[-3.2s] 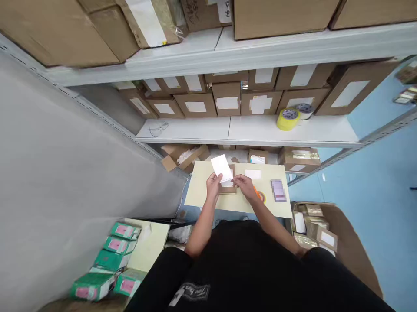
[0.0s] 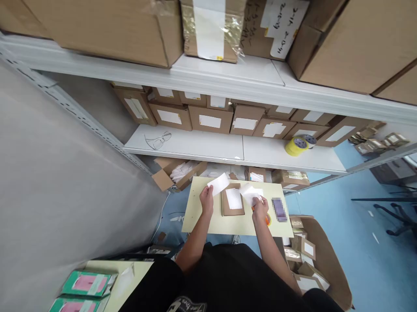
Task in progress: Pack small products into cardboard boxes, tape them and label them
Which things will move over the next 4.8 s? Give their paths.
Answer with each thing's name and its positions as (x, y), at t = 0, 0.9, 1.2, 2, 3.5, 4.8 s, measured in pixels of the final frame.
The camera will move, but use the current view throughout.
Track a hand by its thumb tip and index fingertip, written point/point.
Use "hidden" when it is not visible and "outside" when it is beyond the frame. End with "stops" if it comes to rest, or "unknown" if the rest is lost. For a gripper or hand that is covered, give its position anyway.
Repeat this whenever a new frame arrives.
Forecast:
white shipping label: (219, 184) (188, 187) (217, 187) (230, 204) (231, 199) (237, 194)
small brown cardboard box: (233, 199) (233, 199) (233, 199) (233, 199) (233, 199) (244, 197)
left hand: (213, 185)/(213, 190) (174, 197)/(177, 197) (210, 199)/(212, 198) (227, 209)/(225, 210) (230, 210)/(229, 201) (239, 208)/(239, 198)
right hand: (254, 196)/(256, 199) (187, 185)/(189, 190) (211, 195)/(213, 198) (235, 208)/(238, 209) (233, 211)/(237, 214) (250, 215)/(249, 213)

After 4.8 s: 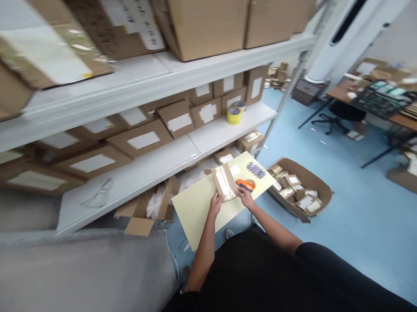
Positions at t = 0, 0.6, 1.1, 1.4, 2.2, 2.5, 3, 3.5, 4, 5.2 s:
white shipping label: (223, 183) hidden hidden hidden (310, 186) stops
small brown cardboard box: (225, 182) (297, 175) (347, 164) (305, 186) stops
orange and blue tape dispenser: (246, 185) (246, 185) (246, 185) (246, 185) (246, 185) (246, 185) (245, 184) (247, 185) (240, 181) (232, 166)
left hand: (225, 194)/(221, 186) (293, 172)/(291, 172) (332, 160)/(327, 156) (322, 159)/(318, 155) (230, 170)/(226, 165) (209, 185)/(206, 180) (233, 192)/(227, 188) (240, 202)/(233, 199) (224, 187)/(218, 182) (219, 161)/(223, 162)
right hand: (236, 192)/(235, 191) (305, 180)/(302, 186) (350, 175)/(349, 175) (342, 164)/(342, 161) (243, 166)/(241, 160) (230, 175)/(227, 169) (249, 188)/(247, 184) (245, 191)/(245, 186) (244, 186)/(243, 183) (237, 173)/(235, 169)

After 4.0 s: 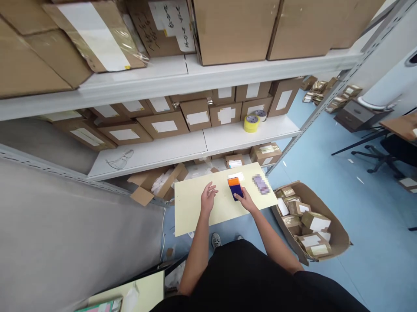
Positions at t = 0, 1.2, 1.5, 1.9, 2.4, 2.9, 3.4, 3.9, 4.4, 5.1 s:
orange and blue tape dispenser: (235, 188) (227, 170) (231, 166) (235, 149) (229, 138) (234, 138) stops
left hand: (215, 188)/(213, 182) (210, 161)/(214, 163) (216, 157)/(220, 156) (220, 164)/(200, 153) (211, 174)/(199, 163) (206, 193)/(197, 186) (157, 283)/(144, 280) outside outside unknown
right hand: (235, 194)/(236, 191) (227, 179)/(228, 174) (233, 173)/(233, 168) (237, 157)/(237, 150) (234, 141)/(232, 137) (226, 151)/(224, 145) (169, 245)/(163, 238) outside outside outside

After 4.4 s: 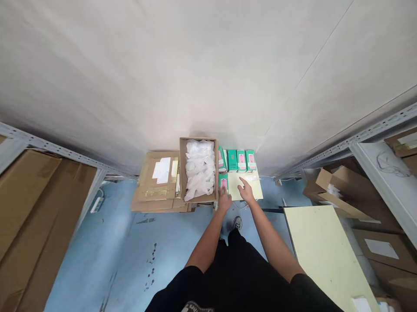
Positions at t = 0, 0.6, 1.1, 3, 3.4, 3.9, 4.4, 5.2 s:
green and pink product box: (223, 184) (230, 191) (251, 191) (341, 255) (349, 253) (338, 251) stops
right hand: (238, 186)/(238, 177) (231, 193)/(229, 188) (252, 198)/(252, 192) (338, 257)/(342, 258) unknown

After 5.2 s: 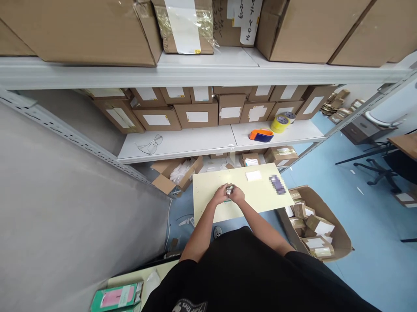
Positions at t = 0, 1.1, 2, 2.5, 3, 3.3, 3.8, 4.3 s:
green and pink product box: (229, 192) (237, 188) (233, 192) (233, 192) (234, 190) (233, 191) (226, 170) (226, 170)
pale green bottle: (229, 191) (237, 188) (234, 191) (238, 185) (245, 174) (247, 174) (248, 175) (267, 169)
left hand: (228, 196)/(230, 183) (237, 196)/(237, 184) (235, 198)/(235, 187) (239, 199)/(235, 187) (237, 198)/(230, 182) (234, 197)/(229, 181) (253, 182)/(245, 168) (276, 166)/(264, 154)
right hand: (229, 195)/(231, 190) (236, 192)/(240, 184) (233, 195)/(236, 190) (241, 184)/(245, 178) (247, 174)/(252, 168) (250, 174)/(253, 168) (250, 174)/(252, 168) (272, 181)/(262, 161)

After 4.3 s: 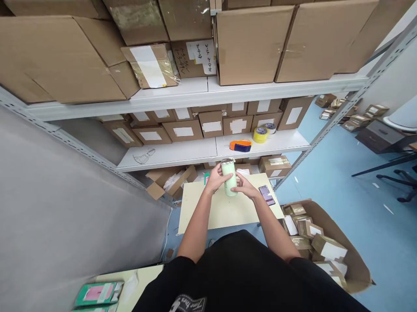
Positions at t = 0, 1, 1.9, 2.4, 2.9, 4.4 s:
green and pink product box: (207, 179) (207, 179) (207, 179) (207, 179) (204, 177) (215, 195)
pale green bottle: (229, 178) (237, 174) (222, 174) (215, 183) (215, 187) (213, 178)
left hand: (234, 174)/(228, 164) (241, 167)/(222, 152) (224, 168)/(221, 162) (217, 180)/(215, 172) (211, 183)/(211, 178) (214, 197)/(216, 196)
right hand: (232, 190)/(230, 171) (238, 189)/(246, 165) (221, 186)/(231, 165) (214, 175)/(217, 167) (217, 177)/(223, 174) (217, 172)/(225, 168)

